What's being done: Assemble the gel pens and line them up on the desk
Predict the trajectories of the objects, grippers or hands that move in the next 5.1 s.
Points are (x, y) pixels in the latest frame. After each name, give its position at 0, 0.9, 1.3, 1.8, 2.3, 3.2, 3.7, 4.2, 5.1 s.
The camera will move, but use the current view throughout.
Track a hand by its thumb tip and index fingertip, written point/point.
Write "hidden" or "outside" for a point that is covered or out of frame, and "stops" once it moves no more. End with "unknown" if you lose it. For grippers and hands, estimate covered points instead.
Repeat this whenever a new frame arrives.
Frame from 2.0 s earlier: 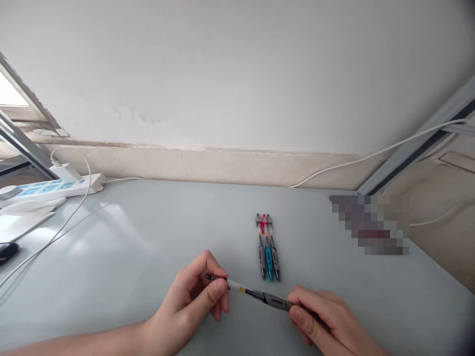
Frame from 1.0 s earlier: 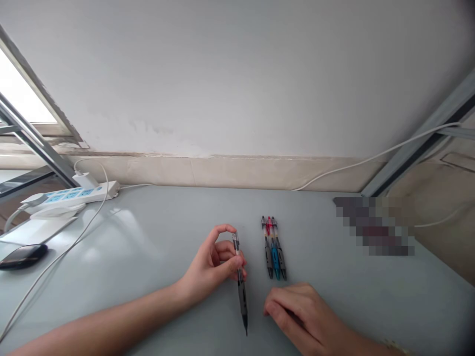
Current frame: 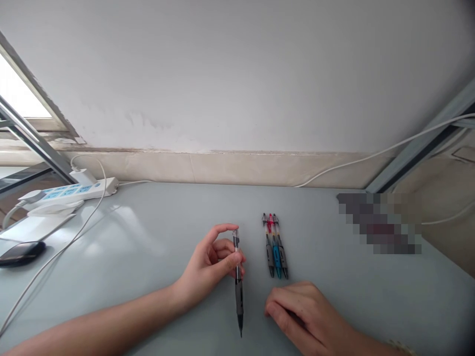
black gel pen with gray grip: (238, 278) (240, 275) (251, 242) (254, 239) stops
black gel pen with gray grip: (268, 244) (268, 244) (268, 244) (273, 247) (312, 249) (256, 286) stops
left hand: (242, 249)/(238, 229) (246, 247)/(238, 225) (256, 224)/(253, 209) (249, 280)/(265, 269) (254, 303)/(268, 279) (241, 269)/(235, 271) (238, 260)/(245, 270) (235, 257)/(243, 265) (233, 257)/(242, 266)
right hand: (266, 300)/(279, 334) (272, 303)/(284, 337) (282, 279)/(266, 276) (286, 283)/(268, 282) (356, 239)/(353, 243) (280, 292)/(271, 311) (280, 293)/(286, 345) (283, 286)/(277, 327) (275, 302)/(278, 314)

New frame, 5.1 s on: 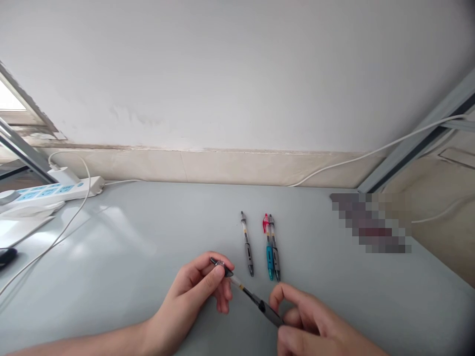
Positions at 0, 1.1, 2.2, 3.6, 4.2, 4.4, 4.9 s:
black gel pen with gray grip: (247, 293) (246, 290) (244, 288) (249, 292) (244, 282) stops
left hand: (224, 263)/(233, 271) (218, 256)/(226, 265) (207, 237)/(214, 248) (236, 274)/(233, 273) (228, 264)/(226, 264) stops
right hand: (267, 310)/(271, 321) (268, 314)/(270, 312) (271, 318)/(280, 320) (271, 289)/(270, 334) (271, 296)/(269, 309) (271, 287)/(280, 324) (270, 285)/(275, 311)

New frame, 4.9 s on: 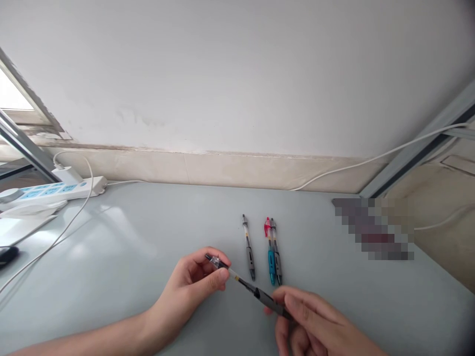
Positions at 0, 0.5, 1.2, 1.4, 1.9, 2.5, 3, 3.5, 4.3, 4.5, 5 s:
black gel pen with gray grip: (246, 285) (245, 284) (246, 288) (247, 286) (246, 276) (235, 294) (232, 287) (232, 289) (231, 284) (236, 257) (242, 248)
left hand: (230, 268)/(228, 268) (230, 266)/(228, 265) (231, 272)/(228, 272) (230, 270)/(226, 271) (231, 257)/(238, 257) (240, 257)/(236, 238) (237, 252)/(232, 229) (237, 251)/(229, 234) (237, 247)/(231, 230) (239, 231)/(235, 212) (237, 242)/(248, 232)
right hand: (273, 290)/(277, 317) (273, 297)/(283, 330) (275, 291)/outside (275, 291)/(302, 348) (276, 293)/(259, 324) (266, 305)/(254, 309) (268, 308)/(254, 310) (271, 310)/(254, 311) (271, 315)/(257, 316) (271, 317)/(257, 314) (282, 308)/(268, 309)

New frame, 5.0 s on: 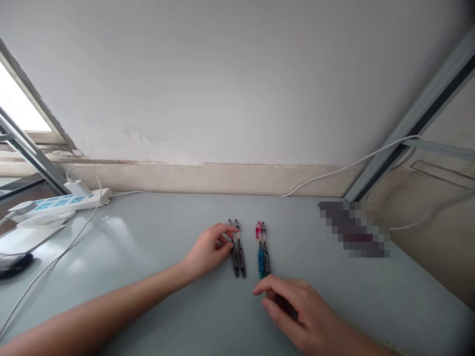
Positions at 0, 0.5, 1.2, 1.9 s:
teal gel pen with red clip: (260, 250) (259, 248) (290, 261) (247, 300)
left hand: (230, 243)/(240, 234) (227, 292)/(247, 290) (219, 301)/(230, 260) (227, 289)/(215, 305)
right hand: (265, 295)/(255, 298) (265, 280)/(251, 273) (318, 240)/(318, 248) (264, 292)/(258, 315)

